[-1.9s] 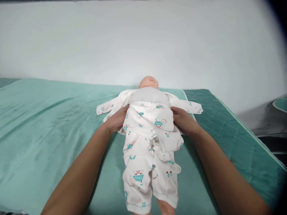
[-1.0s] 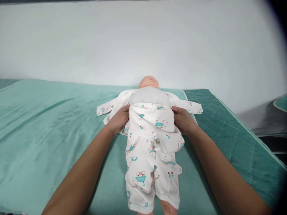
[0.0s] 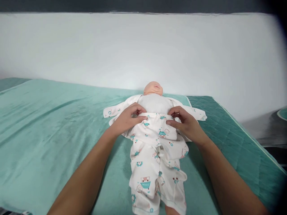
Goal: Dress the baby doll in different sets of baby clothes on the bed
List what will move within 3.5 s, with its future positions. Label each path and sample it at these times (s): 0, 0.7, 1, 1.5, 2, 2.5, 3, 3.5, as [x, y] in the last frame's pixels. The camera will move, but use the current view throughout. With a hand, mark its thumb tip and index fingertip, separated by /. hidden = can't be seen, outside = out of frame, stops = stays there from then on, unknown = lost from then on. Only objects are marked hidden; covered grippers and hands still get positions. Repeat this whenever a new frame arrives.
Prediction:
white printed baby pants: [157, 156] [157, 156] [155, 148] [156, 145] [155, 144] [153, 144] stops
left hand: [147, 117]/[146, 115] [148, 113]/[144, 114] [147, 99]/[143, 100] [146, 100]/[146, 101] [143, 105]/[143, 105] [139, 97]/[138, 98] [141, 100]/[145, 99] [137, 113]/[141, 105]
right hand: [168, 121]/[169, 115] [166, 119]/[171, 118] [165, 104]/[169, 105] [167, 103]/[167, 103] [167, 106]/[168, 107] [166, 99]/[166, 104] [166, 101]/[162, 99] [175, 114]/[169, 109]

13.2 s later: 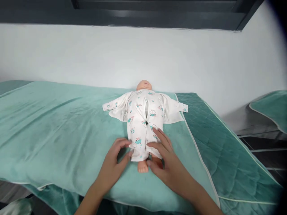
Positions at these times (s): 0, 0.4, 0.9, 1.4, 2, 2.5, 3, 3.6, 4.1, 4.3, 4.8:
white printed baby pants: [145, 124] [146, 125] [144, 128] [145, 126] [146, 128] [145, 126] [144, 120] [143, 118] [143, 126] stops
left hand: [130, 151]/[132, 144] [134, 163]/[139, 155] [121, 175]/[126, 172] [149, 158]/[153, 151] [152, 175]/[159, 172] [131, 114]/[133, 110] [137, 91]/[136, 95] [135, 92]/[134, 93] [126, 101]/[124, 98] [123, 102]/[119, 103] [124, 97]/[126, 97]
right hand: [154, 159]/[150, 148] [151, 153]/[144, 150] [149, 178]/[140, 175] [163, 160]/[160, 156] [176, 172]/[170, 170] [172, 130]/[167, 127] [150, 90]/[151, 94] [150, 91]/[152, 94] [168, 103]/[169, 101] [170, 108]/[174, 109] [170, 99]/[171, 102]

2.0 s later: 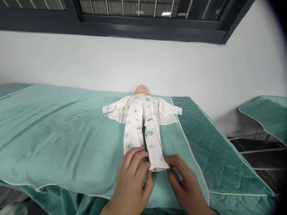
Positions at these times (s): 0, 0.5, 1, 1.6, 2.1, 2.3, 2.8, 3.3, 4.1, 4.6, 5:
white printed baby shirt: [121, 109] [121, 109] [121, 109] [121, 109] [123, 105] [123, 106] [125, 106] [129, 107] [135, 105] [138, 110] [137, 110]
left hand: [147, 169]/[153, 167] [129, 115]/[131, 112] [135, 95]/[134, 98] [133, 95]/[132, 96] [124, 104]/[122, 101] [121, 105]/[118, 106] [123, 100]/[125, 100] [126, 101]/[127, 104] [138, 114]/[140, 103] [134, 111]/[136, 107] [125, 125]/[125, 120]
right hand: [169, 167]/[163, 165] [166, 130]/[161, 128] [146, 94]/[148, 98] [147, 94]/[149, 98] [163, 106]/[164, 104] [165, 110]/[169, 112] [164, 102]/[165, 105] [152, 107]/[150, 103] [149, 106]/[146, 100] [131, 99]/[135, 99] [137, 95]/[138, 99]

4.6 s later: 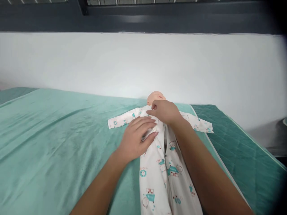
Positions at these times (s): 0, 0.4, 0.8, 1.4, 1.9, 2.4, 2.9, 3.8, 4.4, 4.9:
white printed baby shirt: [157, 127] [155, 126] [157, 125] [157, 124] [160, 124] [161, 121] [162, 126] [163, 127] [162, 130] [162, 122]
baby doll: [160, 131] [160, 131] [160, 131] [160, 131] [160, 131] [160, 131] [160, 131] [160, 131] [160, 131] [158, 123]
left hand: [156, 134]/[157, 126] [142, 153]/[140, 145] [149, 145]/[145, 146] [169, 153]/[169, 153] [149, 128]/[152, 132] [162, 141]/[167, 141] [134, 139]/[137, 134] [138, 145]/[137, 155] [138, 157]/[139, 151] [142, 145]/[146, 145]
right hand: [147, 111]/[152, 110] [154, 106]/[156, 110] [158, 102]/[158, 106] [163, 102]/[159, 101] [167, 106]/[171, 111] [165, 102]/[165, 108] [194, 156]/[189, 144] [187, 146]/[185, 139] [187, 156]/[185, 149] [182, 148]/[179, 145]

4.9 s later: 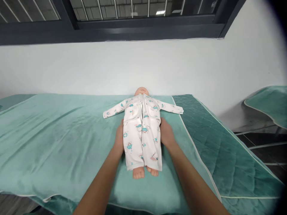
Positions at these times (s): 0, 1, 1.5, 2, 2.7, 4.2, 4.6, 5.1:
white printed baby pants: [142, 134] [144, 141] stops
white printed baby shirt: [142, 108] [143, 112] [142, 113] [140, 113] [141, 112] [143, 116] stops
baby doll: [142, 111] [144, 117] stops
left hand: [128, 125]/[131, 126] [127, 138]/[127, 135] [125, 134]/[127, 130] [123, 133]/[126, 131] [141, 119]/[142, 122] [140, 97]/[141, 97] [141, 97]/[141, 95] [139, 98]/[141, 96]
right hand: [156, 124]/[155, 123] [159, 128]/[159, 125] [162, 129]/[159, 122] [151, 128]/[150, 130] [144, 97]/[145, 100] [142, 97]/[141, 97] [142, 99]/[140, 96] [142, 100]/[142, 98]

